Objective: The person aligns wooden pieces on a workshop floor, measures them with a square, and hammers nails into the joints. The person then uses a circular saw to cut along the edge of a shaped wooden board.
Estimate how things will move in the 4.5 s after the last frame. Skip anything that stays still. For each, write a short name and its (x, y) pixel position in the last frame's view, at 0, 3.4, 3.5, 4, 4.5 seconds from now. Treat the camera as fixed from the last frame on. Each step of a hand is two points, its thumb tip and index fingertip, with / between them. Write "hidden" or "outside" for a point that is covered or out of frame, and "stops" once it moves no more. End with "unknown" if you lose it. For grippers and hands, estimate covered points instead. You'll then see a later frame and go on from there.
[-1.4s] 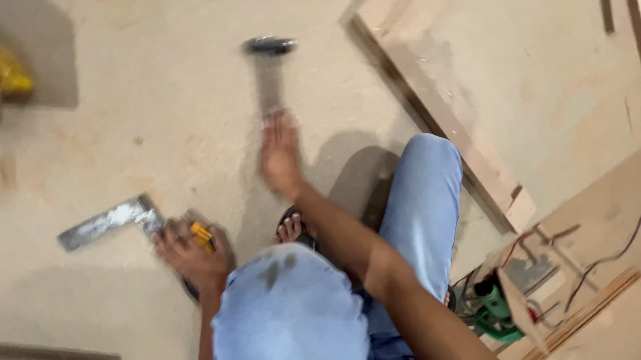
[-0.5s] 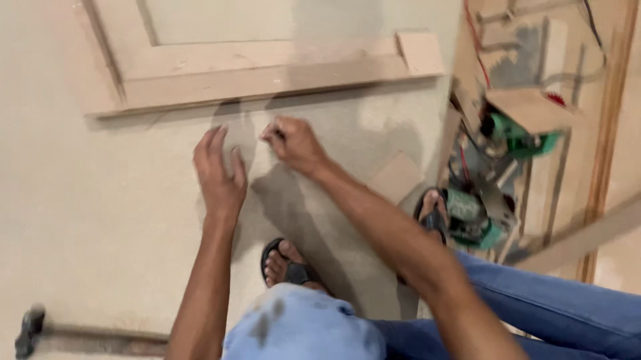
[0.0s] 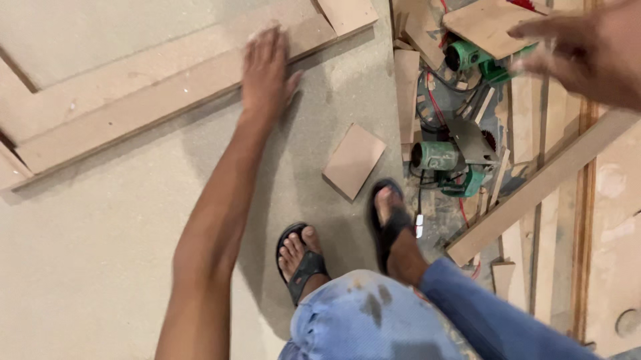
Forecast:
L-shaped wooden frame: (140, 100) (291, 112) (201, 136) (123, 149) (98, 140)
left hand: (302, 74)/(282, 31) (327, 123)/(326, 100) (295, 135)/(283, 114) (214, 154)/(160, 163) (172, 141)/(126, 156)
right hand: (516, 59)/(517, 44) (442, 92)/(439, 82) (415, 66)/(408, 67) (335, 120)/(324, 59) (327, 131)/(306, 60)

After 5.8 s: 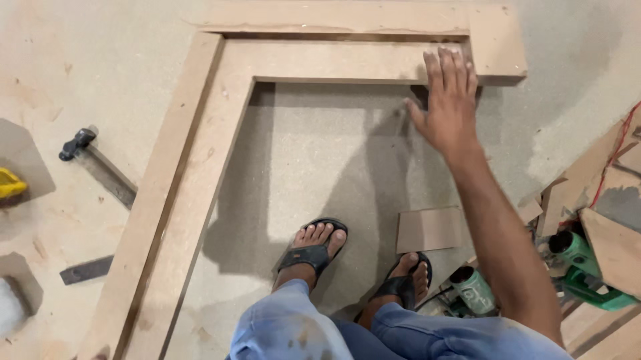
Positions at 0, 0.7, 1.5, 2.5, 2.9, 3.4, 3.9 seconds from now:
hammer: (102, 170) (102, 170) hidden (120, 180) (174, 152) (467, 37) outside
L-shaped wooden frame: (222, 95) (327, 8) (309, 34) outside stops
left hand: (118, 320)/(120, 328) (163, 68)/(149, 82) (234, 92)/(223, 86) (140, 181)/(113, 194) (190, 155)/(194, 152) (395, 74)/(398, 50) (367, 93)/(367, 61)
right hand: (411, 104)/(433, 58) (510, 129)/(565, 92) (521, 244)/(532, 246) (440, 154)/(462, 134) (402, 155)/(407, 133) (419, 139)/(421, 136) (475, 16)/(480, 24)

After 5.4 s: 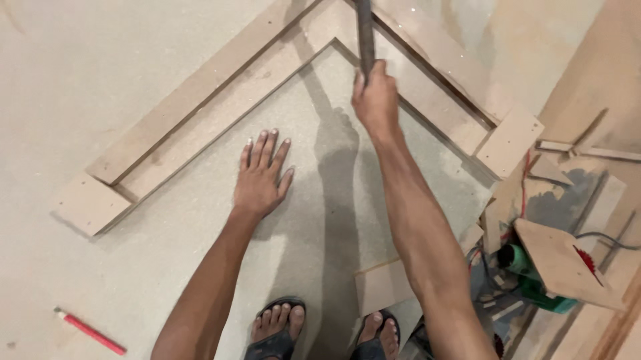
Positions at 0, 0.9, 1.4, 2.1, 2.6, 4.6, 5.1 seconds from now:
hammer: (366, 35) (113, 212) outside (22, 331) stops
L-shaped wooden frame: (270, 55) (270, 55) (270, 55) (270, 55) (172, 141) (260, 157) (260, 157)
left hand: (294, 166)/(289, 135) (141, 220)/(132, 221) (22, 303)/(14, 303) (177, 197)/(169, 194) (146, 198)/(69, 201) (288, 153)/(289, 152) (342, 186)/(333, 192)
right hand: (364, 68)/(377, 66) (332, 192)/(333, 178) (372, 179)/(373, 173) (394, 172)/(397, 166) (376, 178)/(389, 164) (379, 179)/(395, 163) (383, 193)/(396, 172)

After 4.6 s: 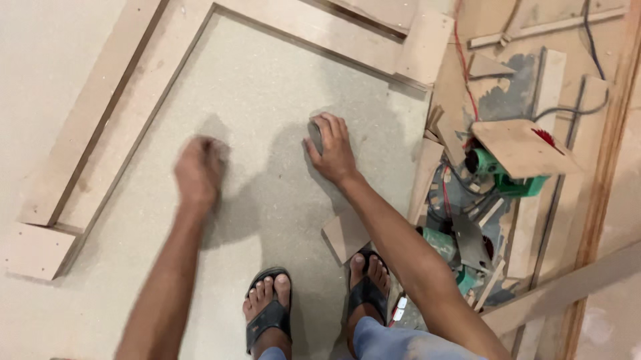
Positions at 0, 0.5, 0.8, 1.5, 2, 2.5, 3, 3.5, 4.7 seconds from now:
left hand: (206, 146)/(208, 146) (272, 160)/(268, 169) (272, 175)/(265, 156) (257, 177)/(262, 152) (277, 149)/(276, 128) (270, 140)/(297, 146) (270, 147)/(296, 136) (272, 143)/(295, 136) (274, 138)/(292, 128)
right hand: (307, 141)/(315, 119) (315, 152)/(318, 127) (326, 140)/(335, 110) (324, 136)/(340, 105) (316, 145)/(283, 124) (307, 160)/(270, 131) (317, 156)/(274, 133) (305, 160)/(276, 133) (304, 153)/(274, 133)

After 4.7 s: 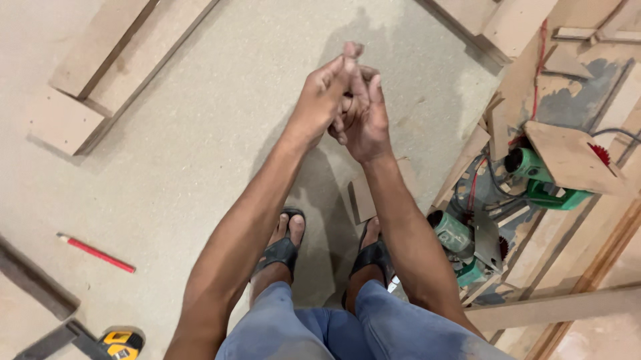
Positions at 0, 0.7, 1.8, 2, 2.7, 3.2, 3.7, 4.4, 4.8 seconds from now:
left hand: (346, 57)/(363, 54) (338, 54)/(355, 62) (329, 57)/(338, 46) (338, 68)/(336, 67) (324, 44)/(323, 78) (323, 55)/(320, 80) (311, 62)/(301, 87) (359, 110)/(348, 113) (347, 90)/(341, 105)
right hand: (377, 80)/(343, 53) (342, 94)/(320, 104) (359, 87)/(348, 74) (349, 102)/(344, 73) (341, 114)/(324, 77) (342, 117)/(321, 82) (329, 110)/(325, 85) (420, 79)/(401, 107) (376, 88)/(374, 84)

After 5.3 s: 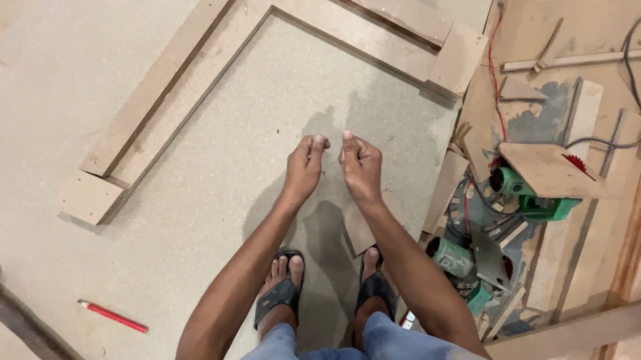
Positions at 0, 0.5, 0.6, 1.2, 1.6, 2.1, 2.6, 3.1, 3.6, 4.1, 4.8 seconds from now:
small rectangular wood offcut: (361, 230) (361, 230) (361, 230) (361, 230) (361, 230) (361, 230) (372, 208) (347, 205) hidden hidden hidden
left hand: (313, 138)/(325, 144) (316, 130)/(323, 122) (291, 128)/(301, 131) (280, 136)/(290, 163) (304, 147)/(319, 143) (349, 197)/(345, 180) (358, 225)/(365, 183) (338, 131)/(339, 109) (319, 1)/outside outside outside
right hand: (342, 139)/(341, 156) (334, 134)/(329, 121) (331, 134)/(330, 124) (318, 139)/(315, 131) (314, 158)/(318, 135) (367, 153)/(364, 148) (380, 164)/(376, 158) (389, 105)/(398, 85) (365, 4)/outside (366, 4)/outside outside

